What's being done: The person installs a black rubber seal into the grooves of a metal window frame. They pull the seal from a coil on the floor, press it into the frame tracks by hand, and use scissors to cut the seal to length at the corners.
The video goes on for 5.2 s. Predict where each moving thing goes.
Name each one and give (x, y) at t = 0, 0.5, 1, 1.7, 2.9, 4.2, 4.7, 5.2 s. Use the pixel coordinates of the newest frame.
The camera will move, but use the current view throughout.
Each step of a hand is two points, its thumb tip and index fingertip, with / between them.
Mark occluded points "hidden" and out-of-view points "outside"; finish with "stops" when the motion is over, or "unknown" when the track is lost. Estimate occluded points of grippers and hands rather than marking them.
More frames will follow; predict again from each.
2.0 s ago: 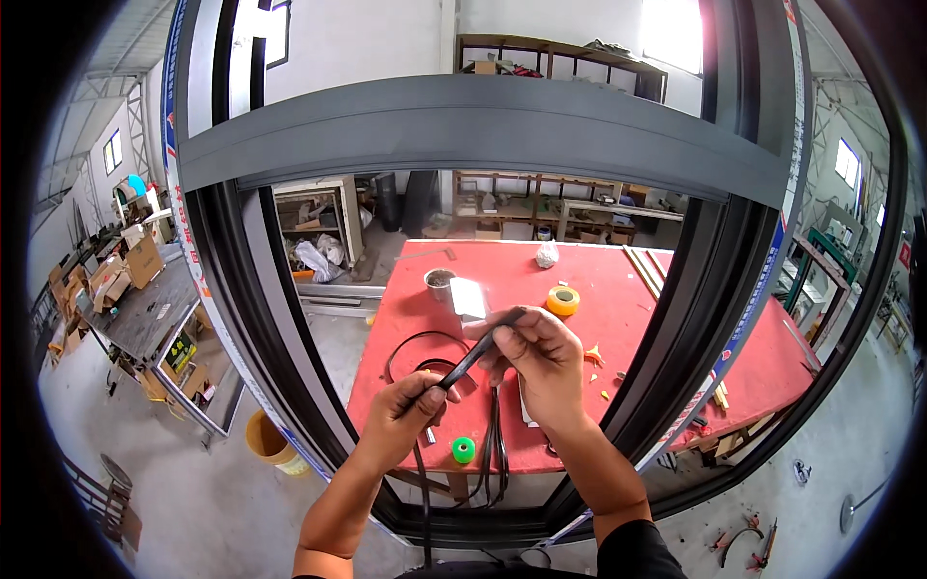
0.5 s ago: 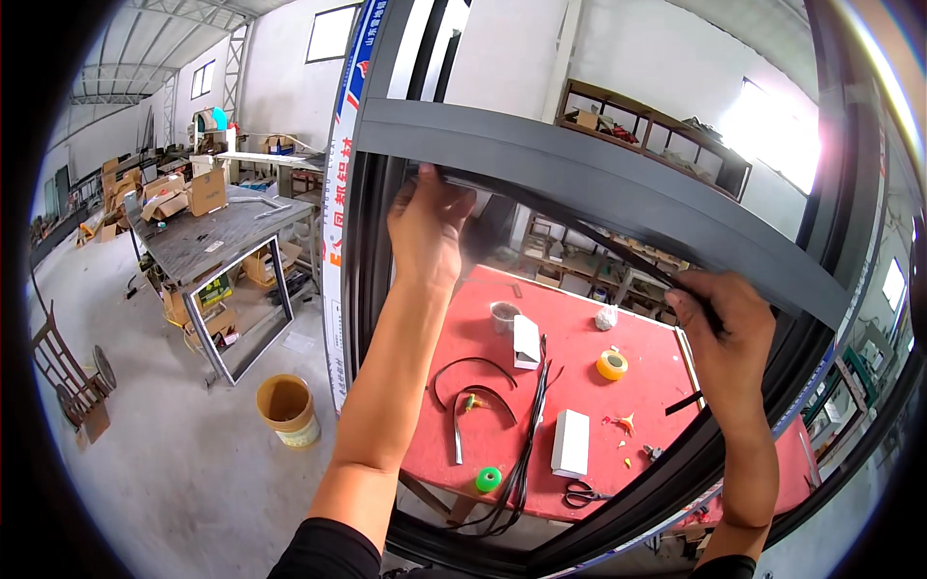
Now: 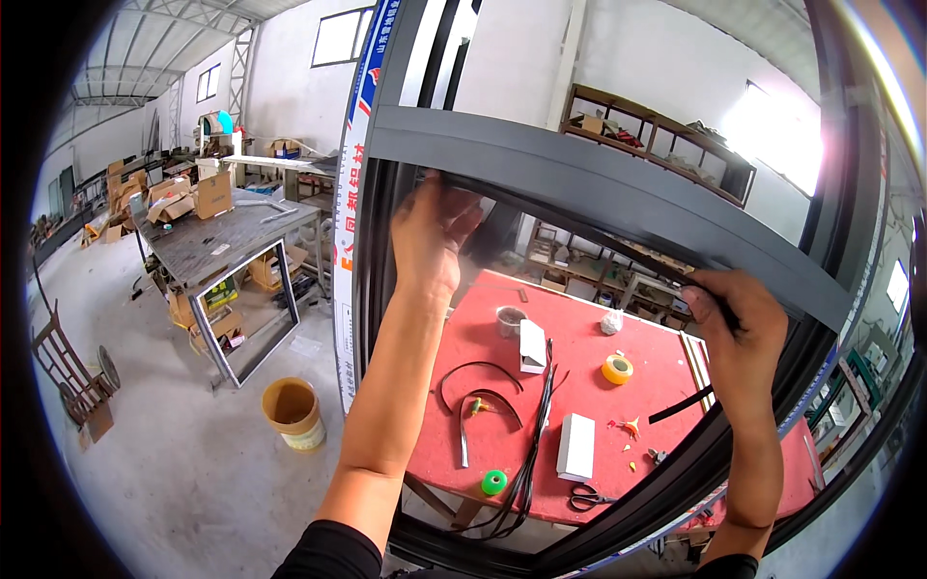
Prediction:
short black rubber seal strip: (601, 236) (610, 245) (610, 254) (601, 248) (634, 261) (672, 259) (703, 269) (721, 280)
left hand: (433, 173)/(448, 179) (475, 185)/(489, 199) (456, 178)/(478, 208) (441, 172)/(467, 190) (492, 187)/(501, 191) (559, 214)/(562, 212) (614, 230)/(613, 228) (665, 247)/(663, 246)
right hand: (693, 297)/(700, 283) (710, 303)/(719, 290) (714, 314)/(721, 300) (705, 303)/(712, 290) (743, 337)/(748, 320) (754, 297)/(744, 300) (766, 293)/(752, 308) (789, 304)/(779, 311)

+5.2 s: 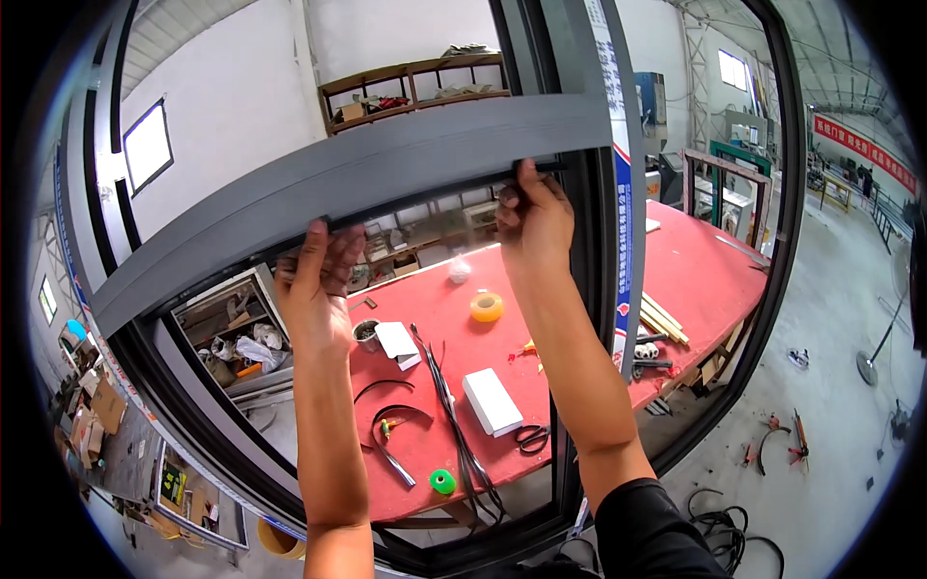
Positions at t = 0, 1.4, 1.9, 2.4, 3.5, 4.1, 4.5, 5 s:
short black rubber seal strip: (406, 203) (355, 216) (326, 229) (275, 249) (350, 217) (369, 211) (375, 210) (378, 203)
left hand: (314, 226)/(323, 222) (385, 205)/(388, 202) (296, 230)/(309, 230) (156, 303)/(174, 304) (328, 288)/(327, 259) (469, 203)/(489, 175) (477, 203)/(497, 173) (470, 212)/(494, 178)
right hand: (529, 158)/(524, 173) (423, 185)/(429, 193) (414, 194)/(427, 193) (425, 193)/(437, 195) (469, 177)/(468, 206) (542, 165)/(518, 180) (557, 163)/(526, 181) (522, 162)/(503, 181)

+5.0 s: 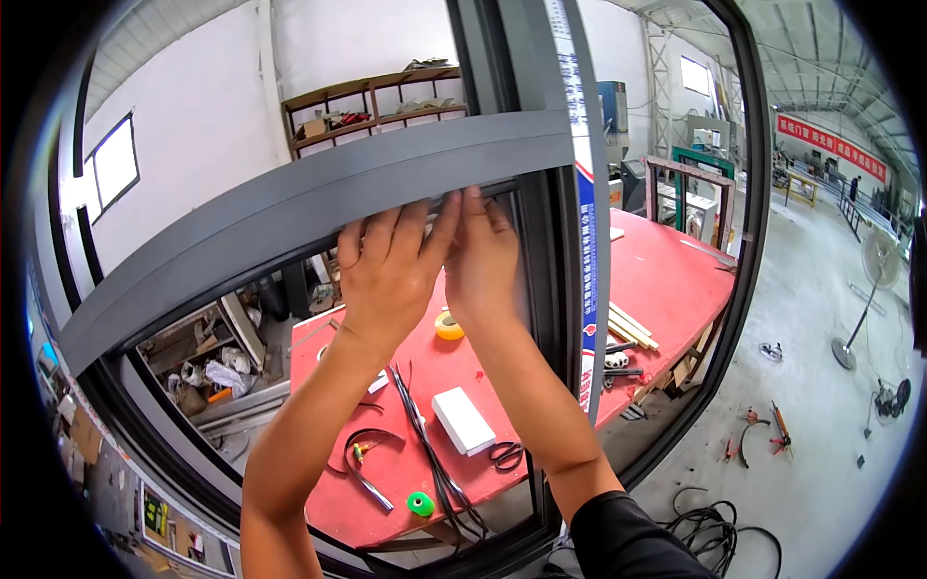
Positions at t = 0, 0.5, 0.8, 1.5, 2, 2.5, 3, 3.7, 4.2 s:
short black rubber seal strip: (333, 240) hidden hidden hidden hidden hidden (239, 283) stops
short black rubber seal strip: (362, 405) (362, 405) (362, 405) (362, 405) (284, 432) (270, 467) (311, 471) (294, 425) (275, 424)
left hand: (428, 244)/(451, 208) (354, 521)/(348, 512) (353, 578)/(351, 573) outside outside (334, 560)/(317, 551) (341, 488)/(374, 487) (310, 458)/(311, 443) (201, 391)/(212, 384)
right hand: (480, 189)/(461, 209) (436, 230)/(435, 234) (391, 466)/(391, 465) (352, 488)/(351, 483) (350, 494)/(350, 482) (325, 467)/(318, 459) (352, 467)/(341, 448) (293, 423)/(293, 416) (295, 448)/(278, 424)

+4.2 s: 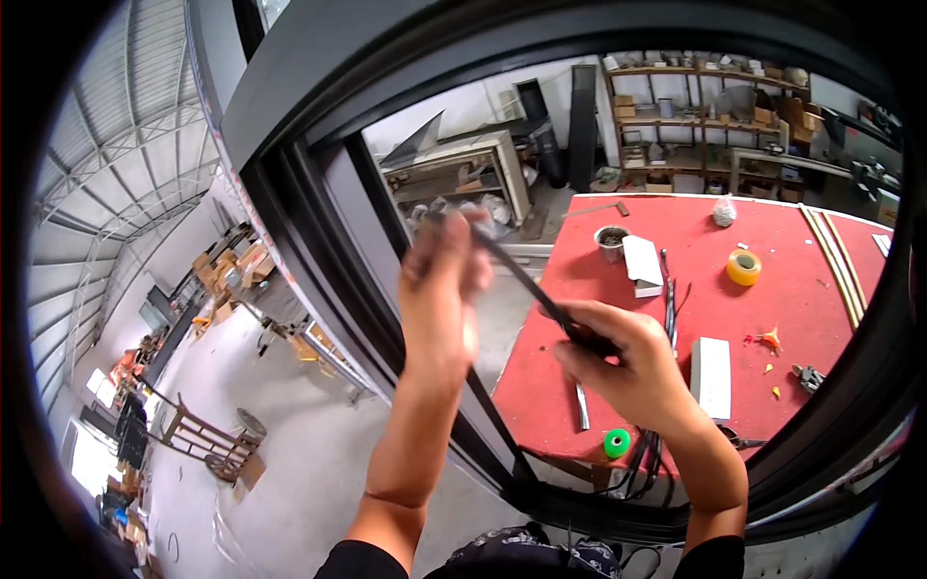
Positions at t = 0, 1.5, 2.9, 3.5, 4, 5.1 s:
short black rubber seal strip: (543, 300) (663, 146) (696, 58) (715, 41) (699, 35) (670, 70)
left hand: (451, 221)/(474, 217) (395, 110)/(405, 97) (424, 88)/(437, 75) (474, 65)/(485, 56) (538, 41)/(544, 33) (396, 114)/(417, 98)
right hand: (563, 350)/(557, 308) (759, 327)/(732, 240) (813, 112)/(788, 95) (780, 55)/(768, 53) (775, 42)/(768, 49) (681, 38)/(683, 38)

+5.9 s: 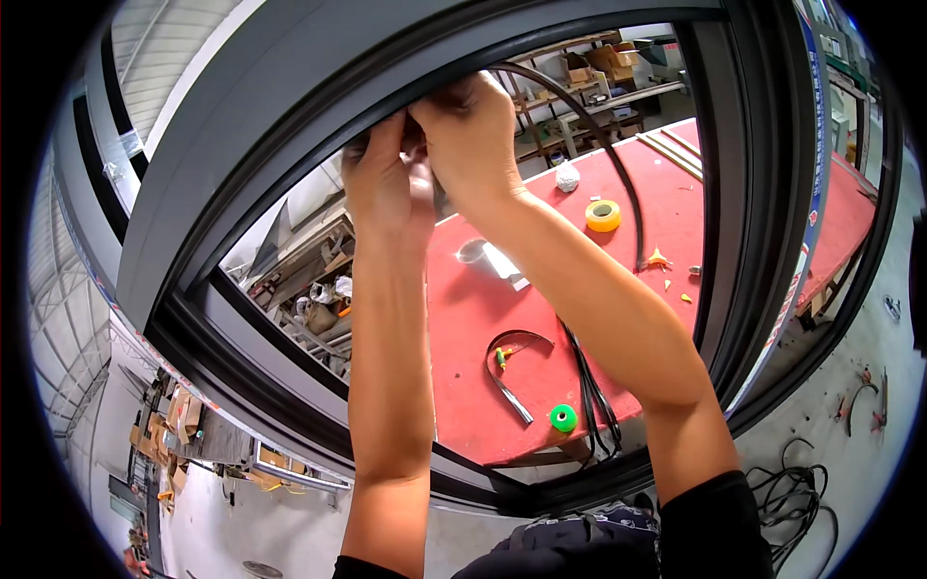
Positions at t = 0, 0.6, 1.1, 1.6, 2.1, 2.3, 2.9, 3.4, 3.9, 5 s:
short black rubber seal strip: (471, 75) (507, 46) (505, 45) (510, 47) (502, 47) (496, 53) (498, 70) (501, 87) (499, 72) (493, 70)
left hand: (383, 105)/(382, 89) (377, 104)/(378, 94) (374, 107)/(375, 97) (371, 111)/(373, 99) (371, 111)/(377, 99) (372, 109)/(377, 98) (378, 107)/(383, 96) (467, 76)/(456, 63) (470, 67)/(466, 53) (444, 76)/(444, 65)
right hand: (413, 95)/(418, 91) (645, 18)/(637, 24) (623, 21)/(610, 20) (638, 8)/(622, 10) (617, 11)/(597, 23) (619, 11)/(600, 19) (605, 18)/(594, 27) (559, 35)/(556, 41) (530, 48)/(535, 41) (602, 19)/(583, 21)

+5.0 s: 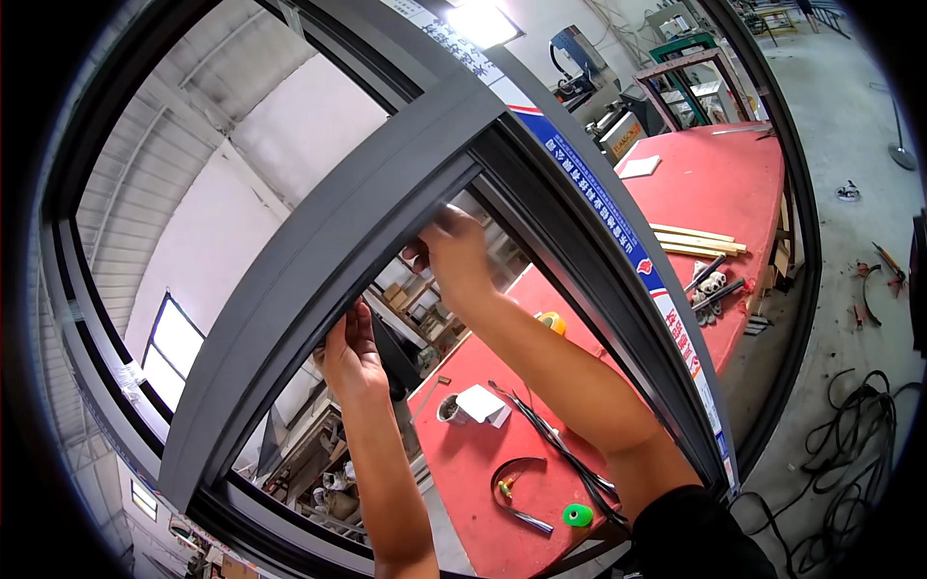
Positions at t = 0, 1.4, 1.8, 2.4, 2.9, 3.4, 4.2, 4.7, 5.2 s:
short black rubber seal strip: (369, 284) (366, 311) (327, 307) hidden hidden hidden hidden hidden hidden
long black rubber seal strip: hidden hidden hidden (603, 483) (599, 462) (617, 475) (644, 437) (866, 331) (900, 261)
long black rubber seal strip: hidden hidden hidden (597, 479) (593, 461) (603, 452) (587, 447) (567, 500) (580, 482)
left hand: (337, 304)/(335, 294) (308, 359)/(299, 349) (277, 411)/(292, 381) (504, 569)/(515, 563) (569, 537)/(579, 531) (602, 452)/(604, 448) (554, 470)/(552, 467) (478, 474)/(482, 466) (525, 446)/(543, 430)
right hand: (417, 213)/(406, 223) (370, 257)/(373, 268) (492, 295)/(494, 305) (609, 485)/(614, 474) (591, 453)/(591, 454) (636, 483)/(632, 487) (665, 451)/(665, 444) unknown

